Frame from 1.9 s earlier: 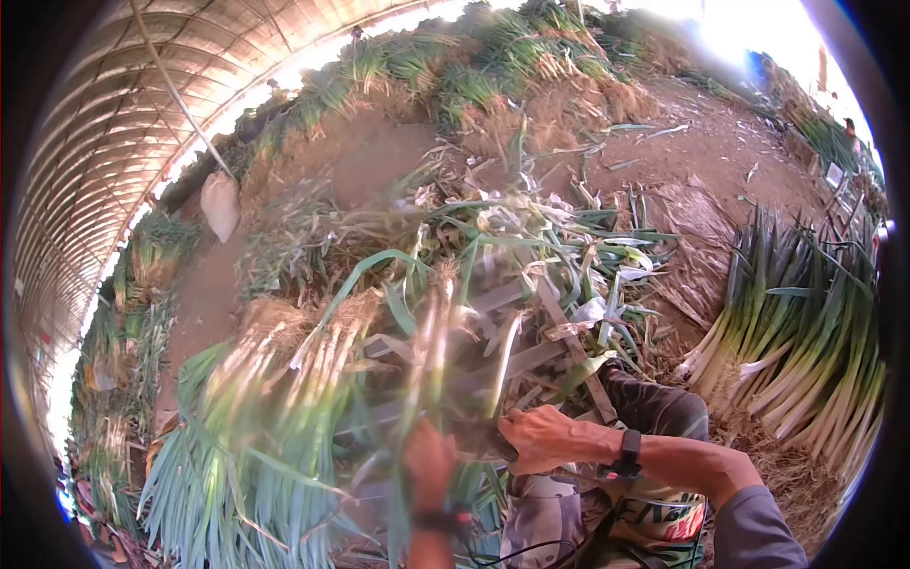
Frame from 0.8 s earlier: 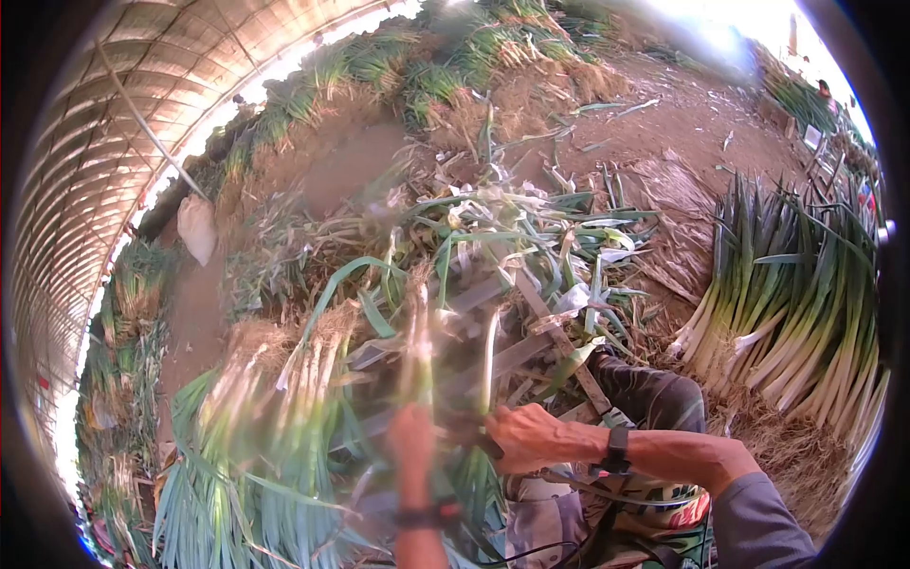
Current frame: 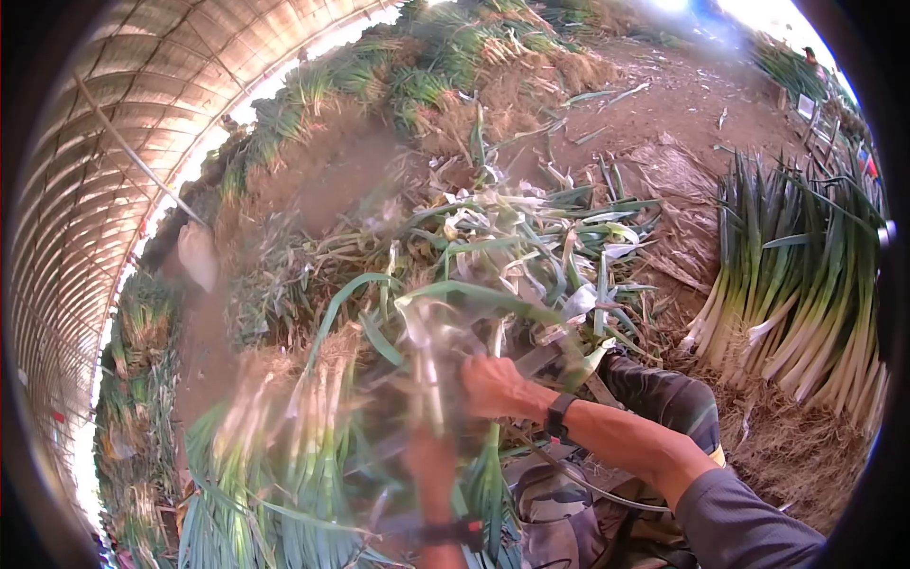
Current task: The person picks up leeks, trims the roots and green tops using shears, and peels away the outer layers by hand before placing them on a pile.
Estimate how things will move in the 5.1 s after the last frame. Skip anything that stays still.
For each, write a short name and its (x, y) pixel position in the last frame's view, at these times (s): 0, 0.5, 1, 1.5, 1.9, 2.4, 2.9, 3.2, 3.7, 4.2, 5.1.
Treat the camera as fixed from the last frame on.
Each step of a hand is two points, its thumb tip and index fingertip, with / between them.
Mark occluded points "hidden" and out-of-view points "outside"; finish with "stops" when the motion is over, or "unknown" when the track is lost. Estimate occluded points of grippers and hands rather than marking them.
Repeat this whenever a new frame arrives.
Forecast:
dark trimming tool with hose: (458, 376) (469, 409) (462, 385) (498, 454) (500, 456) (466, 466) (452, 418) (469, 460) (473, 474) (481, 499) (470, 492)
long white-stemmed leek: (419, 391) (418, 393) (420, 390) (417, 399) (417, 415) (417, 418) (415, 414) (413, 413) (420, 426) (422, 433) (424, 434)
thick white-stemmed leek: (434, 391) (420, 397) (430, 387) (426, 410) (409, 440) stops
left hand: (447, 435)/(424, 419) (445, 436)/(435, 432) (447, 437)/(446, 434) (462, 433)/(448, 426) (428, 460)/(411, 457) (434, 456)/(412, 449) (434, 455)/(419, 451) (430, 456)/(412, 439) (441, 473)/(432, 465) (443, 477)/(419, 470) (432, 486)/(408, 466)
right hand: (474, 397)/(478, 378) (472, 437)/(496, 399) (482, 407)/(488, 380) (532, 480)/(524, 439) (518, 481)/(516, 442) (496, 488)/(497, 457) (466, 439)/(475, 407) (491, 483)/(491, 448) (504, 503)/(502, 464) (513, 527)/(507, 489) (500, 520)/(501, 485)

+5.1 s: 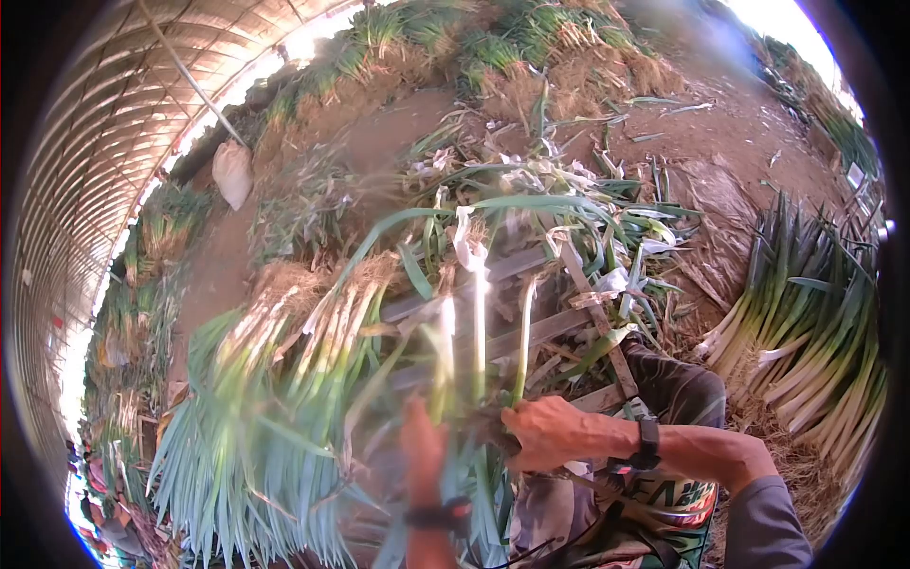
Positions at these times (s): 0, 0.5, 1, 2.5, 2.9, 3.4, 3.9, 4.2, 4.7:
dark trimming tool with hose: (492, 428) (485, 367) (484, 356) (586, 371) (579, 367) (587, 362) (624, 440) stops
long white-stemmed leek: (445, 370) (440, 368) (434, 376) (482, 342) (485, 340) (470, 341) (472, 370) (502, 385) (512, 401)
thick white-stemmed leek: (479, 356) (479, 356) (479, 356) (532, 320) (544, 309) (550, 334) (623, 460) (675, 509) (626, 553)
thin leek: (523, 344) (523, 344) (523, 344) (565, 336) (556, 328) (559, 345) (634, 470) (686, 508) (626, 548)
left hand: (440, 425)/(421, 400) (445, 427)/(429, 404) (439, 421)/(433, 404) (524, 387)/(486, 358) (517, 387)/(499, 375) (481, 405)/(469, 386) (496, 450)/(489, 437) (509, 466)/(502, 456) (522, 473)/(507, 458)
right hand: (514, 463)/(521, 429) (496, 391)/(507, 365) (496, 382)/(499, 359) (596, 401)/(601, 364) (590, 393)/(592, 370) (578, 382)/(576, 354) (534, 332)/(530, 248) (562, 189)/(539, 176) (566, 354)/(542, 309)

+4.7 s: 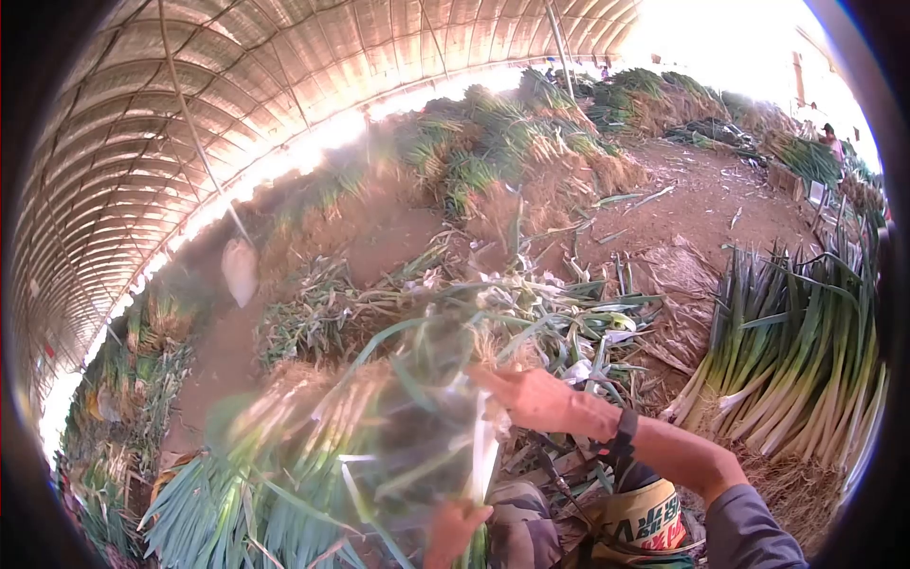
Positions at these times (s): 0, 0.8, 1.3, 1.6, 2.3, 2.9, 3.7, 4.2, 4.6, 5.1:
long white-stemmed leek: (478, 458) (487, 460) (446, 460) (441, 461) (445, 477) (430, 514) (427, 496) (379, 503) (385, 506) (372, 506)
thick white-stemmed leek: (486, 455) (495, 450) (464, 456) (461, 458) (476, 473) (460, 506) (448, 499) (425, 479) (432, 474) (416, 467)
thin leek: (491, 458) (500, 450) (473, 456) (468, 458) (487, 473) (466, 506) (454, 499) (435, 482) (451, 478) (447, 472)
peeled leek skin: hidden (539, 316) (532, 402) (504, 417) (503, 380) (518, 318) hidden hidden hidden hidden
peeled leek skin: hidden hidden hidden hidden hidden hidden (461, 428) (499, 414) (475, 428) (470, 380)
left hand: (488, 512)/(478, 505) (494, 517)/(477, 510) (470, 525)/(466, 516) (465, 524)/(459, 521) (469, 545)/(468, 536) outside/(453, 564) (458, 561)/(454, 558) (428, 564)/(433, 559) outside/(434, 568) (428, 568)/(437, 566)
right hand: (502, 409)/(482, 380) (556, 309)/(550, 294) (533, 399)/(521, 385) (508, 416)/(495, 394) (508, 377)/(501, 366) (536, 306)/(532, 298) (484, 434)/(471, 425) (507, 414)/(493, 398) (467, 436)/(456, 422) (469, 384)/(468, 376)

